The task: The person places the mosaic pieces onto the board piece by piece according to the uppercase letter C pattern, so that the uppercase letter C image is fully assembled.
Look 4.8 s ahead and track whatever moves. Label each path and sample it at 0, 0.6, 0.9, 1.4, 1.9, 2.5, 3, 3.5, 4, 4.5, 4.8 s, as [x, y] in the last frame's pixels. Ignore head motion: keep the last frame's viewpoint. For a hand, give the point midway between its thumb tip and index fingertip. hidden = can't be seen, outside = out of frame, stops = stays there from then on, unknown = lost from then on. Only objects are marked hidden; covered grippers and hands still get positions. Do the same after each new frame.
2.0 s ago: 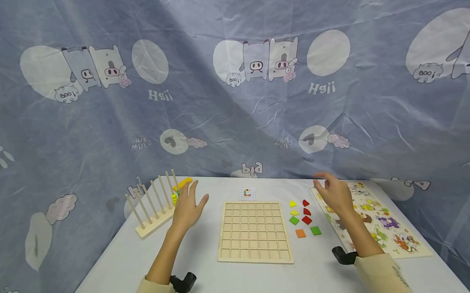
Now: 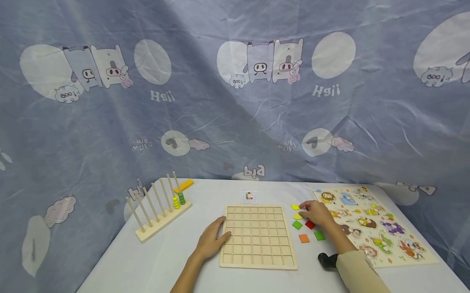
yellow quarter-circle tile: [295, 208] [294, 208] [294, 207] [294, 207] [293, 207] [281, 200] [265, 207] [263, 215] stops
right hand: [305, 211] [301, 209] [298, 207] [298, 208] [297, 208] [284, 202] [269, 209] [266, 217] [265, 217] [271, 211] [286, 209]

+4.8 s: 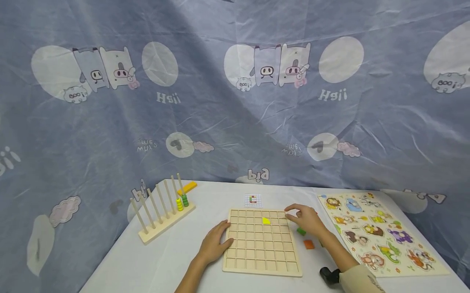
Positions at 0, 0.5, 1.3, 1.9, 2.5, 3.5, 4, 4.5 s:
red square tile: [315, 231] [315, 231] [314, 229] [313, 226] [278, 219] [258, 219] stops
right hand: [291, 214] [316, 225] [319, 230] [316, 227] [283, 221] [263, 220] [262, 221] [264, 212]

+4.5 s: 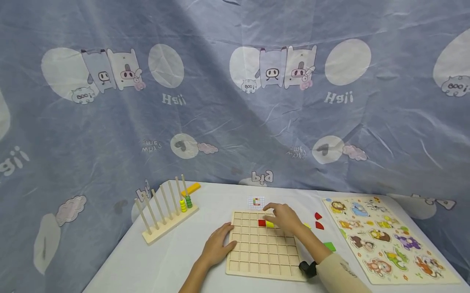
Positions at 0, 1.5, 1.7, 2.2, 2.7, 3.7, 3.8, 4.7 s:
yellow quarter-circle tile: [307, 226] [307, 226] [307, 226] [305, 224] [307, 222] [305, 223] [304, 223] [270, 205]
right hand: [268, 214] [324, 223] [318, 223] [313, 226] [314, 224] [311, 225] [311, 225] [277, 207]

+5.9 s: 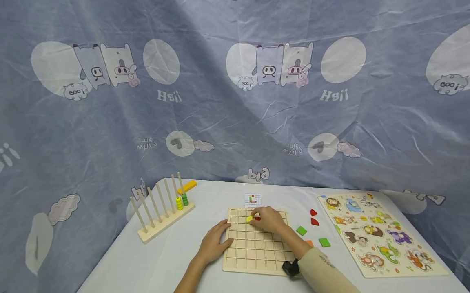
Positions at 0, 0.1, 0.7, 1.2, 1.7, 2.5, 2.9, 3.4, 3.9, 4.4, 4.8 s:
green square tile: [301, 230] [301, 230] [301, 230] [301, 230] [301, 230] [302, 230] [302, 229] [295, 223] [272, 218] [254, 223] [253, 226]
right hand: [256, 220] [256, 221] [257, 221] [262, 214] [291, 212] [308, 232] [310, 231] [302, 224] [280, 220] [262, 224] [260, 225]

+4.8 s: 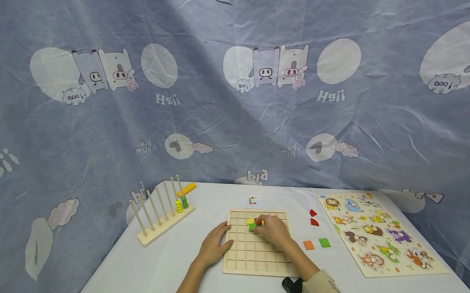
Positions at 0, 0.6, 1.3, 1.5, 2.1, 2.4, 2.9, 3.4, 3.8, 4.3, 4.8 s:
green square tile: [325, 243] [325, 243] [325, 243] [325, 243] [325, 243] [324, 242] [323, 243] [318, 232] [285, 224] [252, 228] [249, 232]
right hand: [260, 226] [257, 228] [278, 226] [293, 226] [328, 237] [331, 243] [331, 245] [325, 235] [293, 227] [260, 230] [257, 234]

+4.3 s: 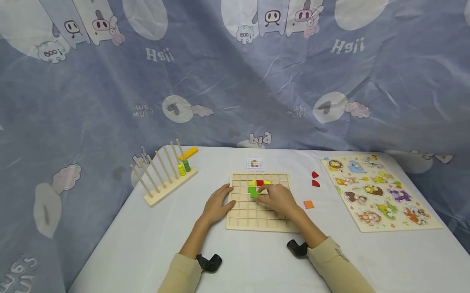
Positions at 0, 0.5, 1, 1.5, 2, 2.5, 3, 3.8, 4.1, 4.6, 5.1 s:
red quarter-circle tile: [315, 174] [315, 174] [315, 174] [315, 174] [315, 174] [315, 174] [315, 177] [314, 177] [311, 175] [271, 185] [251, 205]
right hand: [262, 196] [259, 199] [260, 199] [260, 199] [293, 180] [322, 177] [320, 180] [321, 180] [317, 177] [278, 187] [259, 206]

